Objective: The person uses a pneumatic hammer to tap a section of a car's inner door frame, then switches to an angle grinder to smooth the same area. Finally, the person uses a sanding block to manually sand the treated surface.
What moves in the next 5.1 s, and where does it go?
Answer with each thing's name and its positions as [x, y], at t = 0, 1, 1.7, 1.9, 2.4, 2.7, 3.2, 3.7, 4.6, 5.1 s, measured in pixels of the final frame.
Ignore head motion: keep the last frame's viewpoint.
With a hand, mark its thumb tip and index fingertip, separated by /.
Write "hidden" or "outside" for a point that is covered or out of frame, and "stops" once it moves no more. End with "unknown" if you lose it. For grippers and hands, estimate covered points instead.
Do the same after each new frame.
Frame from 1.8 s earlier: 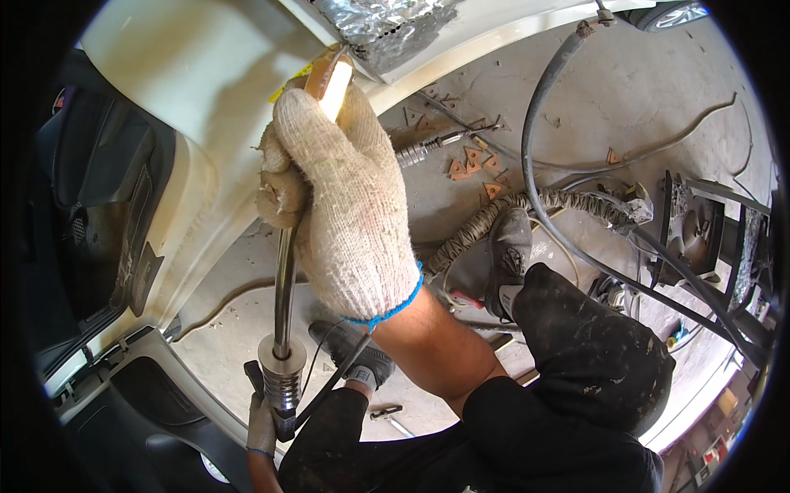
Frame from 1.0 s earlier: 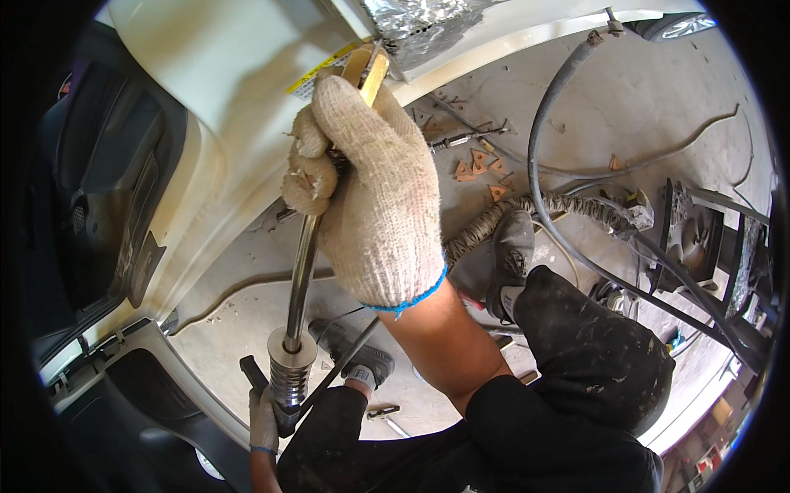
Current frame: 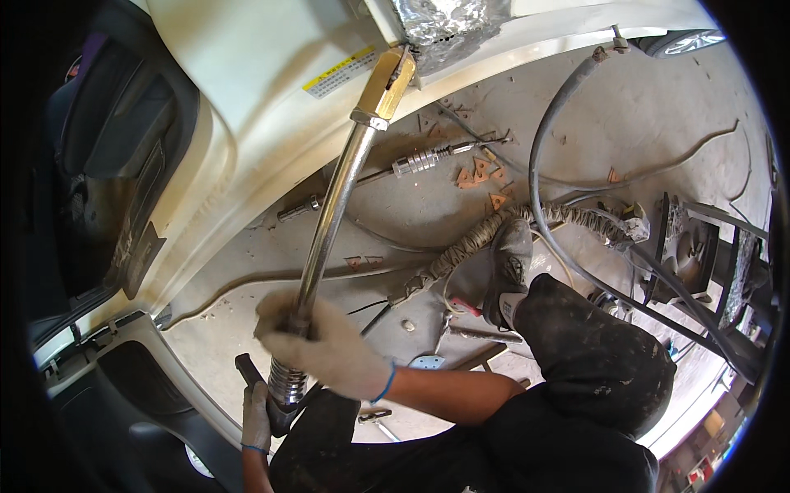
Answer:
right hand: [268, 333]/[266, 306] [254, 345]/[250, 342] [254, 338]/[249, 338] [254, 335]/[252, 336] [255, 330]/[253, 333] stops

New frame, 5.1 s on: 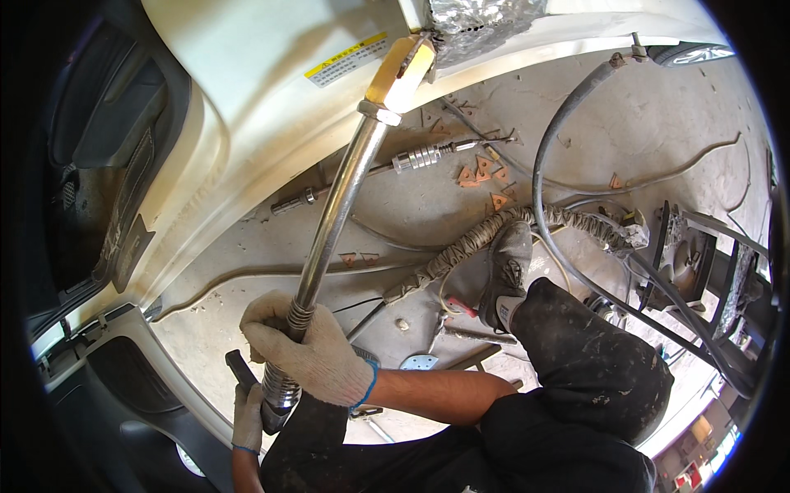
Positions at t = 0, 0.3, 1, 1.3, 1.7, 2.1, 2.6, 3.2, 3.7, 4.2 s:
slide hammer dent puller with brass tip and black grip: [310, 282] [309, 281] [308, 282] [306, 283] [300, 280] [302, 279] [303, 279] [363, 280] [373, 273] [373, 261]
left hand: [254, 386]/[256, 380] [254, 386]/[257, 382] [252, 385]/[255, 381] [251, 385]/[254, 381] [249, 385]/[251, 378] [249, 385]/[252, 378] [250, 385]/[253, 379] [281, 347]/[273, 350] [285, 312]/[268, 319] [280, 288]/[270, 294]
right hand: [252, 331]/[251, 339] [249, 335]/[245, 333] [247, 331]/[245, 333] [249, 325]/[245, 332] [248, 322]/[252, 338] [247, 323]/[254, 340] [250, 324]/[247, 331] [350, 266]/[343, 269] [375, 255]/[372, 265] [379, 243]/[375, 257]

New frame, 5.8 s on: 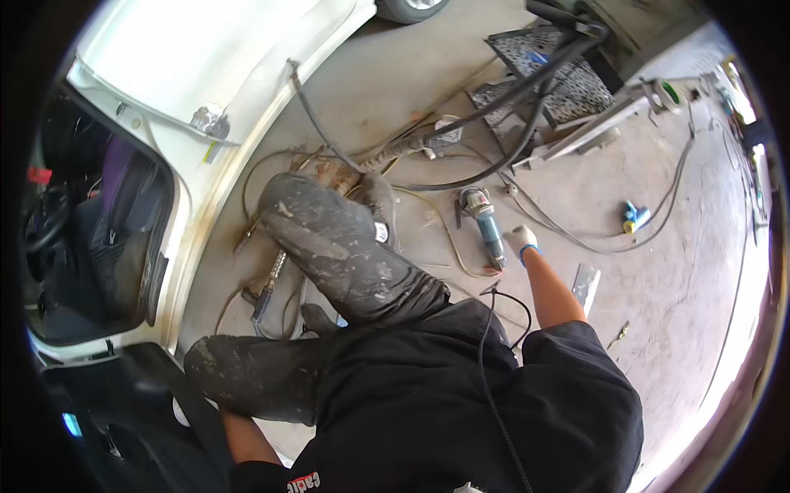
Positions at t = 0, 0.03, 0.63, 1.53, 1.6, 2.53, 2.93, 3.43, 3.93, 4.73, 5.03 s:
teal angle grinder: [485, 224] [485, 224] [435, 190] [200, 70] [180, 90] [212, 197] [243, 211] [218, 193] stops
left hand: [216, 347]/[226, 346] [216, 349]/[226, 348] [183, 292]/[191, 292] [185, 272]/[162, 245] [185, 273]/[152, 244] [252, 283]/[248, 258] [283, 289]/[272, 262] [239, 226]/[230, 224] [241, 225]/[229, 219] [235, 218]/[224, 214] [236, 218]/[226, 216]
right hand: [505, 231]/[512, 232] [501, 238]/[509, 238] [481, 240]/[487, 236] [136, 66]/[155, 42] [125, 92]/[139, 65] [182, 192]/[191, 188] [222, 223]/[230, 213] [200, 196]/[206, 193] [207, 193]/[210, 192] [202, 188]/[206, 190] [203, 188]/[207, 191]

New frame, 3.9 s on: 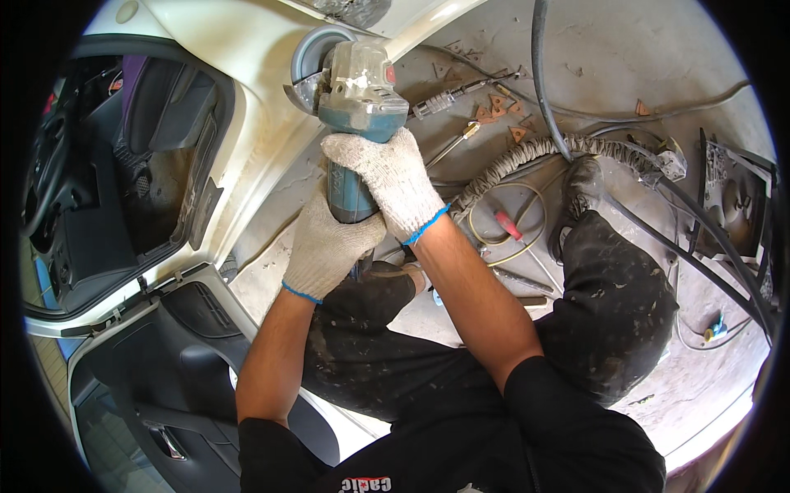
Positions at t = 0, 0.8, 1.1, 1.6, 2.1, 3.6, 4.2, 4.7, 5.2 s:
teal angle grinder: [357, 126] [348, 123] [348, 123] [349, 130] [356, 126] [347, 127] [342, 128] stops
left hand: [391, 216]/[362, 178] [385, 206]/[356, 179] [388, 208]/[359, 181] [383, 214]/[356, 183] [389, 213]/[358, 178] [384, 214]/[353, 182] [381, 218]/[352, 183] [375, 213]/[344, 184] [371, 219]/[342, 182]
right hand: [327, 149]/[331, 132] [316, 142]/[322, 130] [318, 139]/[323, 130] [319, 145]/[325, 139] [322, 141]/[328, 133] [316, 144]/[319, 133] [313, 144]/[315, 136] [307, 146]/[312, 135] [308, 149]/[311, 137]

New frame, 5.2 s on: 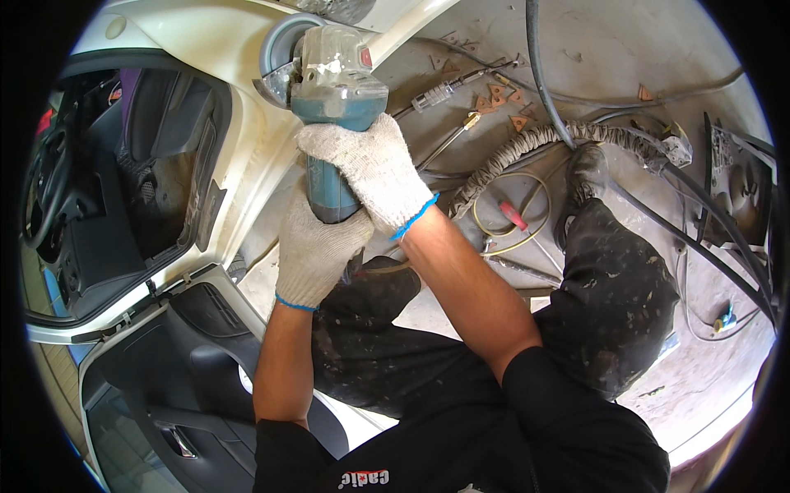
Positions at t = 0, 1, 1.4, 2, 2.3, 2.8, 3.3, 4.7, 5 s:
teal angle grinder: [336, 121] [334, 121] [335, 124] [329, 121] [326, 119] [341, 122] [352, 118] [362, 103] [368, 102]
left hand: [371, 207]/[341, 173] [374, 204]/[346, 178] [373, 208]/[342, 173] [371, 206]/[338, 173] [372, 206]/[343, 173] [377, 213]/[351, 176] [387, 201]/[362, 170] [402, 193]/[370, 146] [407, 197]/[373, 147]
right hand: [304, 140]/[308, 129] [300, 141]/[305, 126] [304, 141]/[306, 129] [295, 139]/[301, 125] [294, 141]/[304, 128] [306, 140]/[310, 127] [317, 132]/[324, 119] [330, 120]/[358, 96] [335, 118]/[363, 95]

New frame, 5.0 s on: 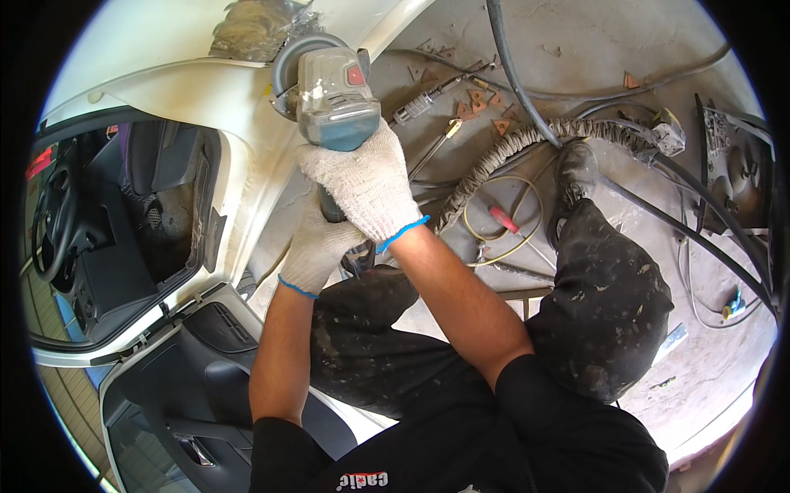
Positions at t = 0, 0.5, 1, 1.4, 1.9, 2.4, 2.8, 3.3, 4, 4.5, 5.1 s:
teal angle grinder: [337, 132] [340, 134] [348, 125] [353, 121] [355, 128] [350, 132] [346, 136] [345, 129] [347, 130] [337, 134] [349, 133]
left hand: [382, 218]/[349, 171] [382, 218]/[362, 178] [388, 206]/[364, 170] [393, 206]/[365, 167] [393, 205]/[376, 178] [388, 209]/[367, 178] [381, 215]/[360, 183] [383, 211]/[362, 176] [379, 208]/[358, 173] [382, 214]/[351, 174] [386, 214]/[368, 186]
right hand: [304, 154]/[332, 125] [307, 154]/[341, 129] [314, 146]/[337, 122] [318, 141]/[334, 121] [325, 147]/[337, 128] [321, 151]/[334, 133] [316, 160]/[330, 138] [314, 150]/[326, 129] [316, 149]/[330, 129] [304, 151]/[328, 122] [321, 151]/[333, 136]

